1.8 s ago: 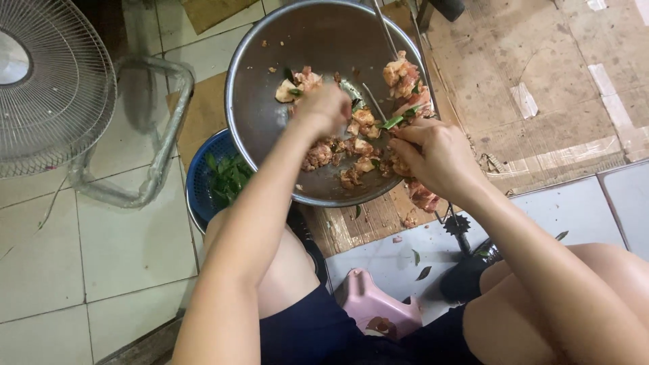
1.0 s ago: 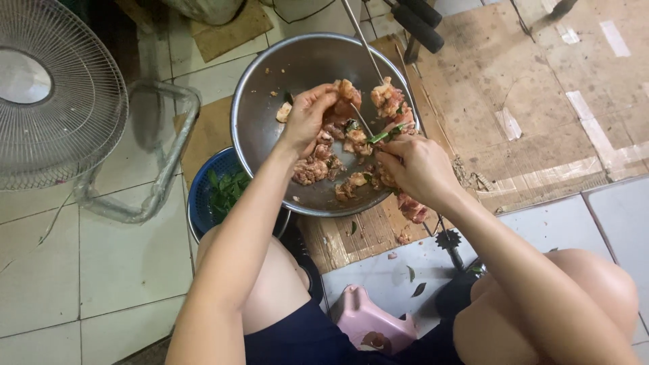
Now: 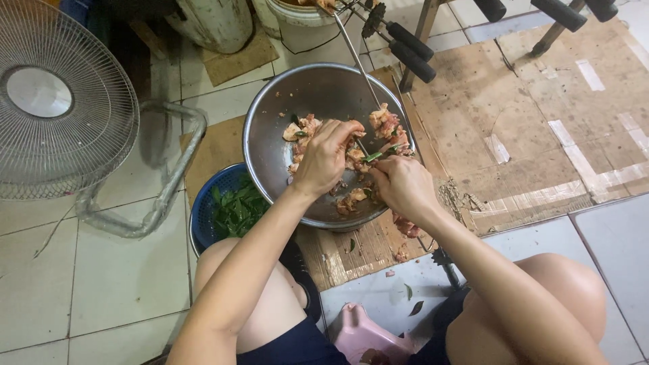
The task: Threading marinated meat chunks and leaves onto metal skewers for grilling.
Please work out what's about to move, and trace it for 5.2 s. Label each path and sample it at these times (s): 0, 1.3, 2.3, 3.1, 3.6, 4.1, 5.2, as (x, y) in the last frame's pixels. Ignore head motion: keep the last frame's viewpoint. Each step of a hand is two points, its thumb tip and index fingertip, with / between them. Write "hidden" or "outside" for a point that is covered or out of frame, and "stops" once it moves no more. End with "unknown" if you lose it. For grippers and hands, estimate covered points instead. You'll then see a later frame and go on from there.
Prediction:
marinated meat chunk: (354, 132) (357, 138) (362, 160) stops
marinated meat chunk: hidden hidden (347, 195) (347, 195) (351, 191) (338, 142) (348, 132)
left hand: (340, 138)/(359, 127) (344, 135)/(359, 123) (354, 156)/(362, 148) (330, 161)/(341, 156) (344, 193)/(344, 197) (322, 154)/(334, 151) (342, 126)/(346, 110)

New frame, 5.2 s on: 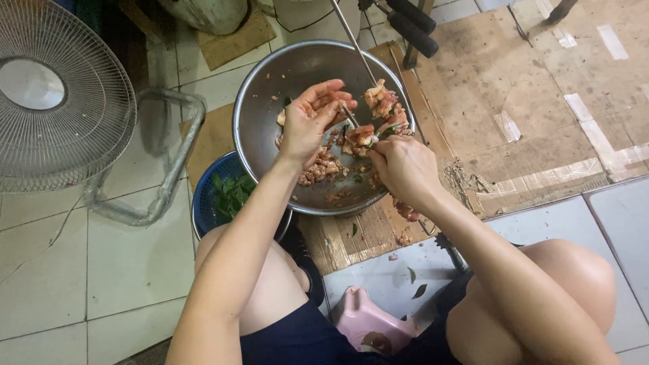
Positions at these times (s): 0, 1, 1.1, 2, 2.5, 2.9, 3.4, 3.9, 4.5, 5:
marinated meat chunk: (333, 105) (349, 140) (349, 139) hidden hidden hidden hidden hidden hidden hidden
marinated meat chunk: hidden hidden hidden hidden hidden hidden (321, 126) (323, 109) (325, 102) (330, 110)
left hand: (335, 100)/(340, 83) (321, 114)/(329, 102) (315, 136)/(332, 134) (312, 128)/(312, 124) (306, 143)/(307, 138) (301, 144)/(307, 123) (296, 127)/(301, 113) (320, 114)/(311, 96) (327, 106)/(314, 97) (301, 160)/(305, 148)

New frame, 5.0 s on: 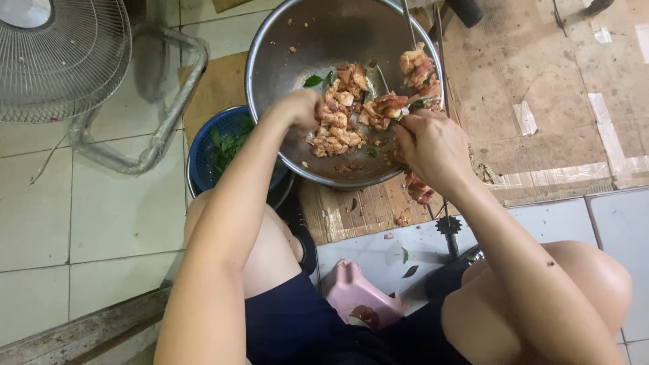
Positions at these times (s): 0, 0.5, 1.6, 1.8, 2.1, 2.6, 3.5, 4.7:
multi-prong metal skewer with meat: (422, 97) (422, 99) (422, 94) (417, 98) (409, 110) (409, 108) (408, 71) (398, 82)
marinated meat chunk: (351, 78) (351, 78) (386, 90) (386, 94) (381, 95) (380, 108) (332, 42) (319, 56)
marinated meat chunk: hidden hidden hidden hidden (399, 58) (401, 48) outside outside
left hand: (309, 130)/(314, 117) (328, 78)/(336, 65) (371, 92)/(393, 81) (375, 100)/(389, 70) (367, 93)/(384, 84) (358, 94)/(385, 96) (331, 73)/(352, 52) outside
right hand: (398, 128)/(406, 132) (395, 129)/(403, 133) (394, 127)/(404, 134) (398, 132)/(405, 132) (437, 200)/(457, 175) (398, 209)/(420, 200) (398, 187)/(442, 186) (406, 184)/(443, 181)

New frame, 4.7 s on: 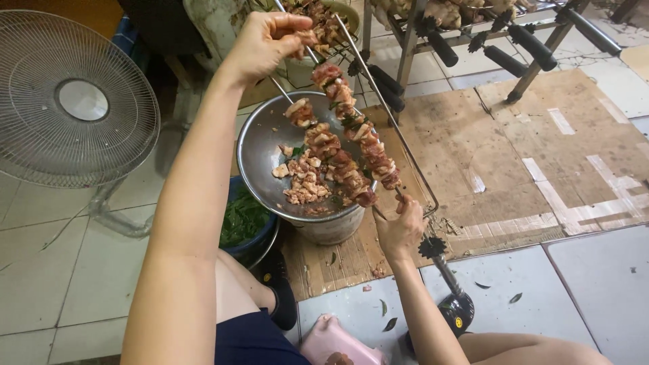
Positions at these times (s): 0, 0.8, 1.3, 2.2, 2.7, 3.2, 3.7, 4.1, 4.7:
multi-prong metal skewer with meat: (355, 130) (352, 137) (347, 141) (355, 136) (340, 123) (355, 122) (362, 122) (372, 130) (400, 123)
marinated meat chunk: (300, 113) (301, 120) (297, 133) (303, 113) (291, 96) hidden hidden hidden hidden
marinated meat chunk: (302, 41) hidden hidden (274, 70) (290, 76) (308, 82) (306, 90) (314, 86) hidden
left hand: (299, 38)/(309, 25) (272, 20)/(266, 24) unknown
right hand: (373, 206)/(399, 199) (376, 208)/(398, 201) (379, 210)/(399, 202) (372, 206)/(395, 201) (367, 193)/(394, 187) (372, 203)/(397, 191) (369, 207)/(397, 202) (368, 209)/(397, 206) (390, 200)/(414, 206)

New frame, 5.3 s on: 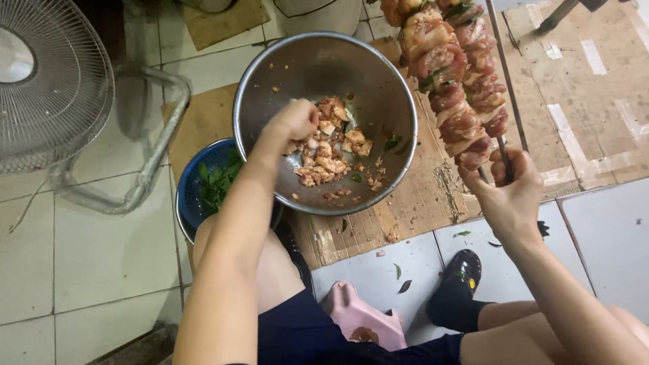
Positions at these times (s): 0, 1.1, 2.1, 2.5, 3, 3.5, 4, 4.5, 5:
multi-prong metal skewer with meat: (467, 61) (414, 84) (411, 86) (404, 88) (400, 88) (399, 87) (404, 84) (380, 103) (372, 103)
marinated meat chunk: hidden (351, 35) (346, 37) (341, 49) (336, 54) (333, 54) hidden hidden hidden
marinated meat chunk: hidden (306, 98) (328, 102) (316, 54) (308, 28) (312, 18) (328, 42) (320, 70) (315, 88)
left hand: (311, 126)/(315, 122) (303, 90)/(314, 96) (319, 96)/(316, 95) (306, 33)/(310, 22) (304, 14)/outside (305, 25)/(323, 13) (326, 59)/(335, 49) (322, 85)/(327, 91) (307, 110)/(308, 115)
right hand: (460, 165)/(487, 163) (431, 180)/(459, 177) (429, 181)/(459, 177) (426, 185)/(457, 177) (424, 186)/(455, 178) (423, 187)/(454, 177) (427, 183)/(455, 180) (411, 186)/(439, 182) (411, 186)/(430, 171)

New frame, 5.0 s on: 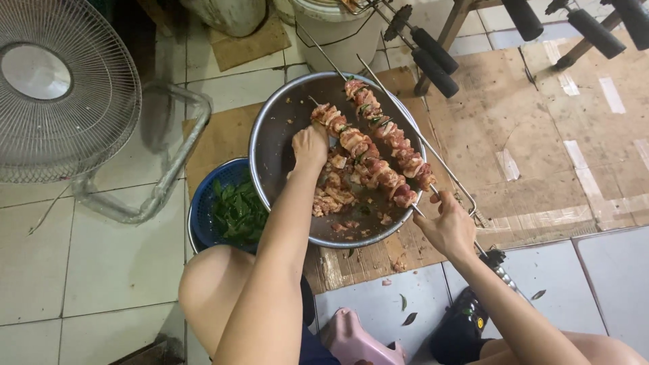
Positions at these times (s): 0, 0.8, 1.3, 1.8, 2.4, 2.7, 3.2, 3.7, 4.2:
multi-prong metal skewer with meat: (380, 132) (410, 108) (410, 121) (411, 121) (408, 120) (405, 115) (390, 115) (375, 116) (366, 106)
marinated meat chunk: (324, 115) (364, 55) (344, 92) (340, 95) (336, 98) (335, 89) hidden hidden hidden
marinated meat chunk: hidden hidden (333, 121) (318, 80) (299, 74) (306, 67) (291, 62) (296, 74) (287, 65)
left hand: (316, 134)/(317, 138) (332, 149)/(331, 157) (324, 97)/(341, 111) (316, 81)/(327, 76) (289, 69)/(301, 61) (291, 55)/(298, 42) (284, 54)/(296, 46) (280, 79)/(302, 61) (258, 49)/(288, 58)
right hand: (416, 217)/(436, 202) (429, 206)/(443, 197) (447, 220)/(469, 204) (450, 219)/(479, 205) (441, 221)/(469, 204) (436, 219)/(463, 203) (436, 212)/(464, 196) (424, 215)/(454, 197) (413, 204)/(441, 193)

